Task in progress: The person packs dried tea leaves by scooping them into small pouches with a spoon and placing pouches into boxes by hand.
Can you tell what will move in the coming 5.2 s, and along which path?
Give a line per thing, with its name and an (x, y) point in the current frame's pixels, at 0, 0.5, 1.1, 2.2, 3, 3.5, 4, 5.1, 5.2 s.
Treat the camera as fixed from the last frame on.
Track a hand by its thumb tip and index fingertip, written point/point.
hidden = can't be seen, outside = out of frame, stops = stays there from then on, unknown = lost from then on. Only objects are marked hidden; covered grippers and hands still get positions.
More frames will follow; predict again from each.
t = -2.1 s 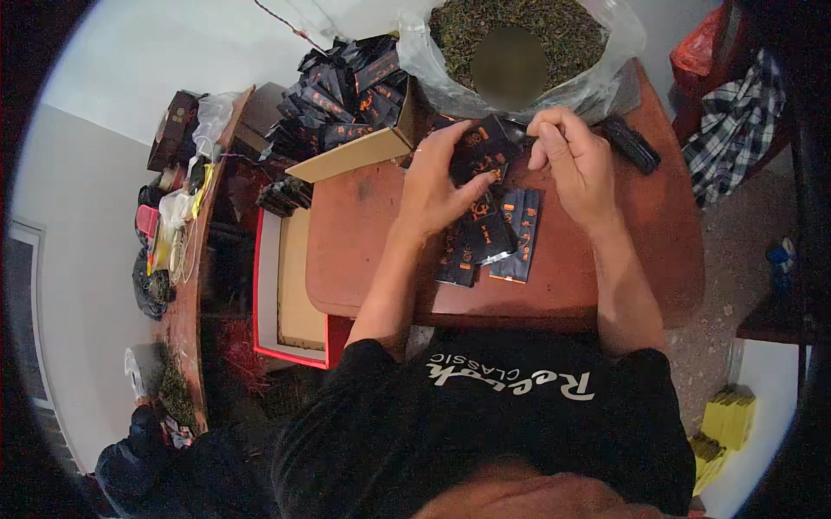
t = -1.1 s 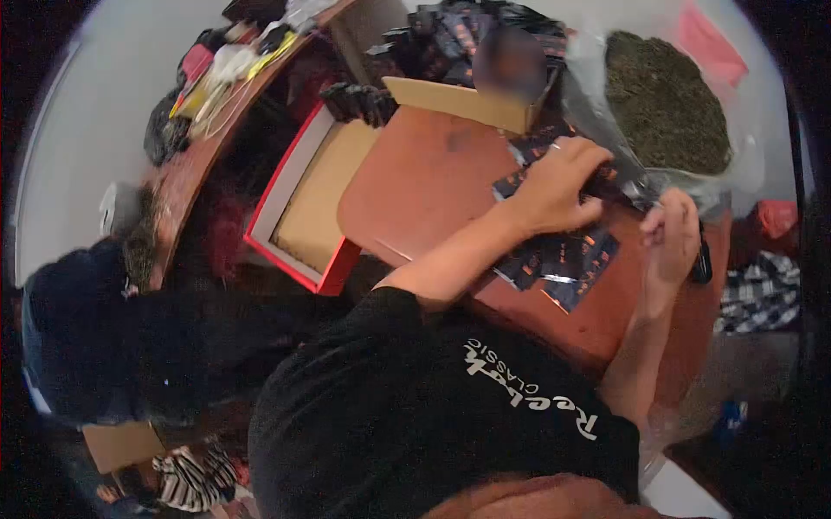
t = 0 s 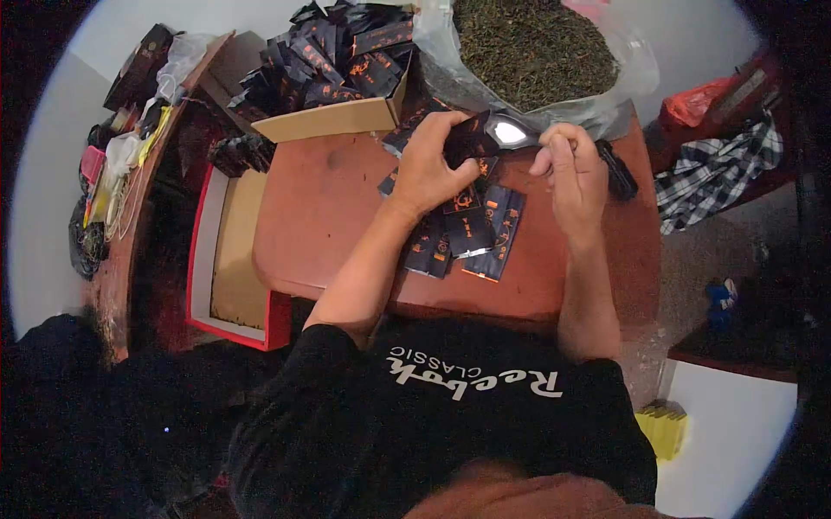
metal spoon: (517, 135) (520, 127) (582, 113) (564, 80) (521, 89) (539, 104) (536, 90) (550, 88) (553, 103)
black and orange tea pouch: (470, 139) (471, 136) (469, 130) (483, 112) stops
left hand: (472, 159)/(464, 121) (469, 157)/(462, 120) (468, 154)/(456, 116) (485, 136)/(470, 104) (477, 135)/(463, 104) stops
right hand: (557, 136)/(543, 136) (560, 119)/(549, 123) (603, 94)/(603, 102) (598, 66)/(584, 73) (548, 77)/(542, 81) (565, 76)/(557, 87) (571, 75)/(557, 79) (579, 68)/(573, 81) (582, 75)/(576, 90)

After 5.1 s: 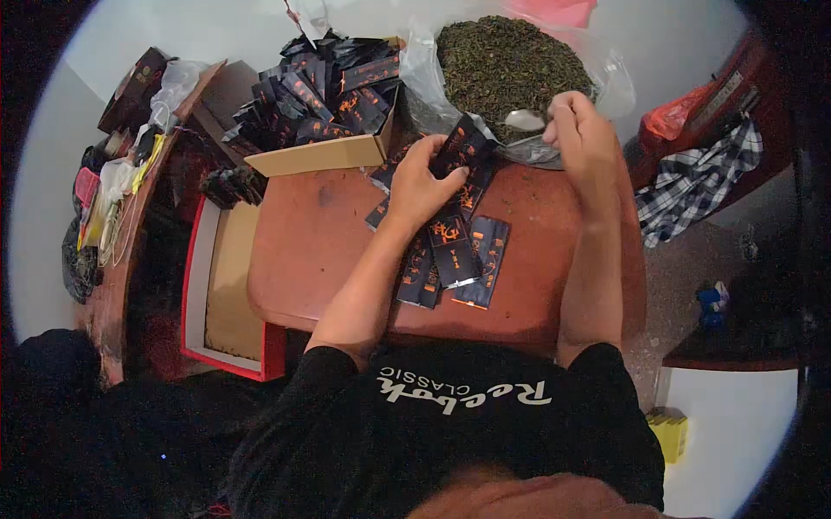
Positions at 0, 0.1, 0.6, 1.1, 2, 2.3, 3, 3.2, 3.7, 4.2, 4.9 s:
metal spoon: (530, 122) (533, 136) (509, 133) (523, 121) (523, 116) (522, 141) (526, 116) (498, 144) (481, 142) (495, 110) (558, 214)
black and orange tea pouch: (462, 147) (463, 147) (462, 146) (463, 146) (462, 147) (461, 146) (461, 147) (457, 149) (457, 149) (445, 146) (232, 207)
left hand: (462, 171)/(445, 140) (462, 170)/(445, 139) (460, 169)/(445, 141) (462, 170)/(444, 140) (459, 170)/(442, 140) (459, 170)/(441, 141) (459, 169)/(442, 140) (462, 173)/(444, 143) (465, 175)/(446, 140) (457, 169)/(431, 130) (238, 212)/(225, 206)
right hand: (557, 102)/(551, 114) (560, 106)/(554, 121) (534, 110)/(524, 118) (558, 99)/(544, 109) (552, 97)/(547, 109) (548, 107)/(541, 117) (558, 97)/(545, 107) (512, 113)/(512, 125) (493, 134)/(484, 130) (537, 105)/(529, 93) (578, 198)/(574, 202)

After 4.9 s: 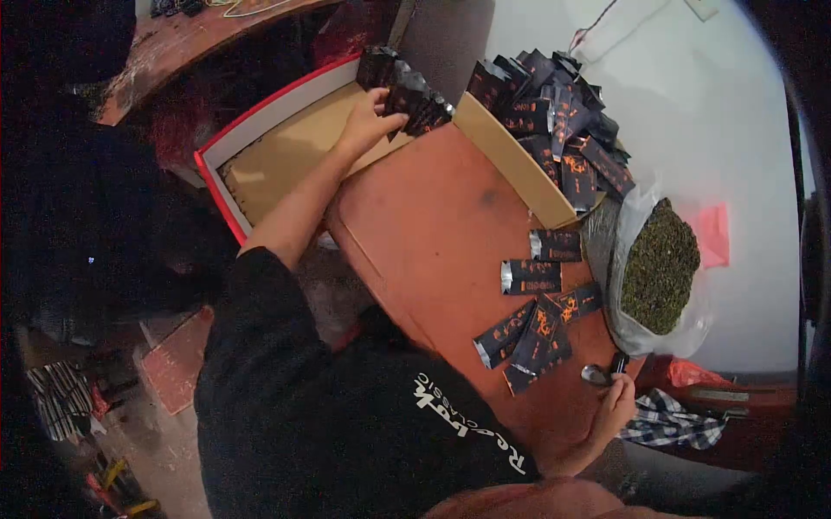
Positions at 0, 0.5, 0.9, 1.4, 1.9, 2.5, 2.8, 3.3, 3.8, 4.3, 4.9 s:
metal spoon: (600, 376) (599, 370) (596, 367) (594, 367) (601, 371) (617, 376) (608, 315) (618, 305) (647, 316) (627, 297) (645, 309)
black and orange tea pouch: (403, 106) (425, 122) (424, 126) hidden hidden hidden hidden hidden hidden hidden hidden
black and orange tea pouch: (556, 245) (556, 245) (556, 245) (556, 245) (556, 245) (577, 273) (584, 285) (599, 281) (602, 280) (597, 277) (595, 274)
left hand: (405, 118)/(394, 96) (424, 138)/(413, 113) (425, 141)/(414, 115) (419, 126)/(422, 115) (555, 271)/(560, 232) (563, 276)/(596, 239) (573, 288)/(617, 262) (586, 305)/(607, 256) (585, 297)/(611, 264) (585, 293)/(607, 261) (581, 287)/(599, 259)
right hand: (621, 381)/(614, 379) (626, 377)/(617, 375) (620, 377)/(613, 375) (618, 381)/(611, 378) (623, 387)/(616, 380) (630, 393)/(625, 386) (628, 318)/(623, 310) (628, 318)/(622, 310) (661, 320)/(655, 311) (653, 306)/(642, 298) (667, 318)/(656, 311)

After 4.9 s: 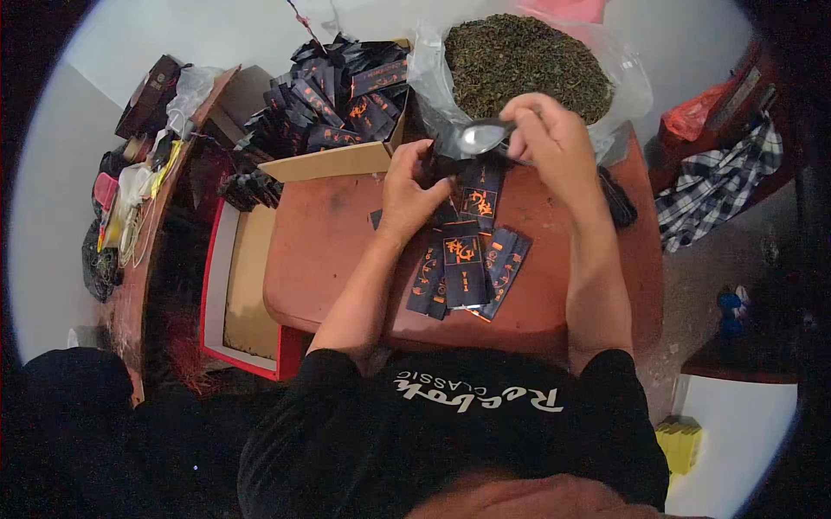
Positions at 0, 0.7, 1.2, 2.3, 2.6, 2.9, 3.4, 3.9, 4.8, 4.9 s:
metal spoon: (488, 134) (527, 134) (540, 117) (539, 118) (518, 137) (515, 123) (510, 124) (527, 113) (550, 130) (538, 140)
black and orange tea pouch: (444, 158) (463, 153) (469, 148) stops
left hand: (447, 180)/(431, 145) (468, 166)/(449, 133) stops
right hand: (520, 110)/(507, 118) (548, 101)/(543, 110) (569, 102)/(556, 105) (567, 96)/(558, 105) (537, 106)/(529, 118) (542, 106)/(533, 113) (541, 104)/(531, 110) (558, 91)/(543, 102) (567, 100)/(564, 113) (560, 98)/(553, 109)

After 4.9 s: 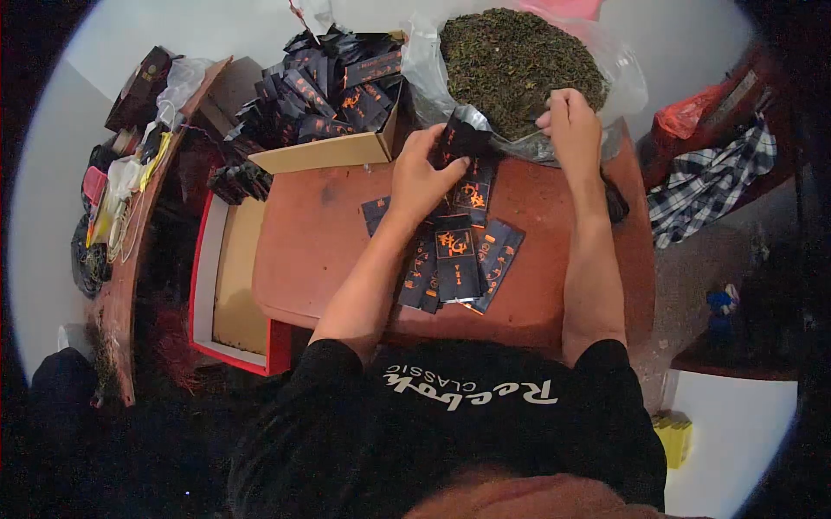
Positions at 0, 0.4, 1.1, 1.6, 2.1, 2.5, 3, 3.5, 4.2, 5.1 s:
metal spoon: (532, 134) (522, 123) (530, 104) (490, 118) (509, 127) (527, 110) (494, 119) (518, 110) (566, 164) (565, 167)
black and orange tea pouch: (461, 140) (463, 141) (461, 144) (461, 140) (462, 140) (461, 140) (460, 141) (439, 132) (243, 200) (277, 195)
left hand: (463, 161)/(441, 127) (464, 163)/(443, 127) (465, 164)/(441, 129) (463, 166)/(441, 129) (466, 166)/(442, 129) (465, 166)/(442, 131) (465, 164)/(443, 129) (441, 165)/(416, 125) (251, 213)/(234, 203) (286, 210)/(268, 192)
right hand: (556, 93)/(549, 103) (542, 96)/(535, 99) (561, 85)/(548, 93) (515, 105)/(510, 107) (532, 98)/(525, 106) (556, 95)/(545, 100) (521, 99)/(515, 107) (560, 108)/(552, 106) (605, 162)/(595, 162) (600, 166)/(593, 167)

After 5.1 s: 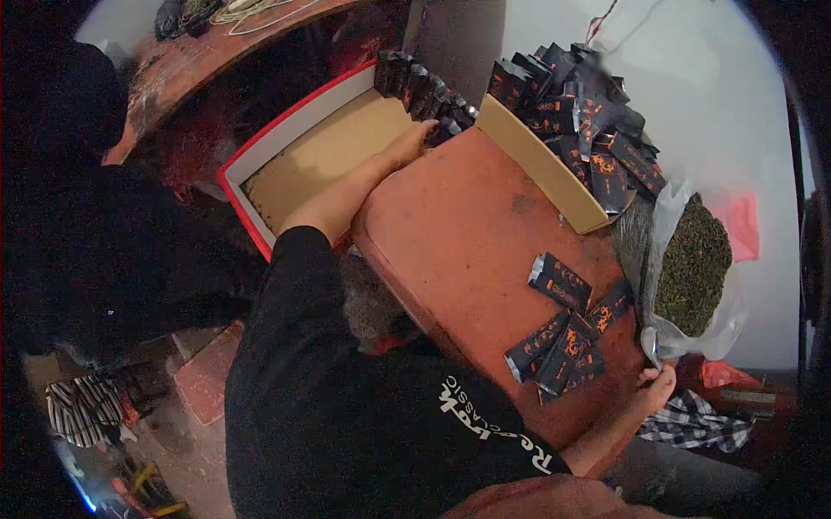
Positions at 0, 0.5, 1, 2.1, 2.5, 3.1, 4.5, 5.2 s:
metal spoon: (651, 348) (641, 344) (642, 347) (649, 362) (624, 358) (634, 357) (652, 338) (674, 326)
black and orange tea pouch: (560, 283) (560, 283) (560, 283) (590, 296) (628, 337) (634, 322) (626, 312) (633, 288)
left hand: (437, 154)/(436, 123) (438, 150)/(436, 125) (434, 143)/(430, 118) (566, 293)/(597, 247) (611, 335)/(659, 301) (617, 344)/(638, 297) (613, 321)/(633, 291) (621, 299)/(635, 266)
right hand: (668, 370)/(663, 364) (655, 366)/(652, 362) (662, 365)/(656, 361) (663, 383)/(659, 374) (641, 369)/(634, 362) (646, 371)/(642, 363) (667, 364)/(660, 352) (701, 325)/(688, 323)

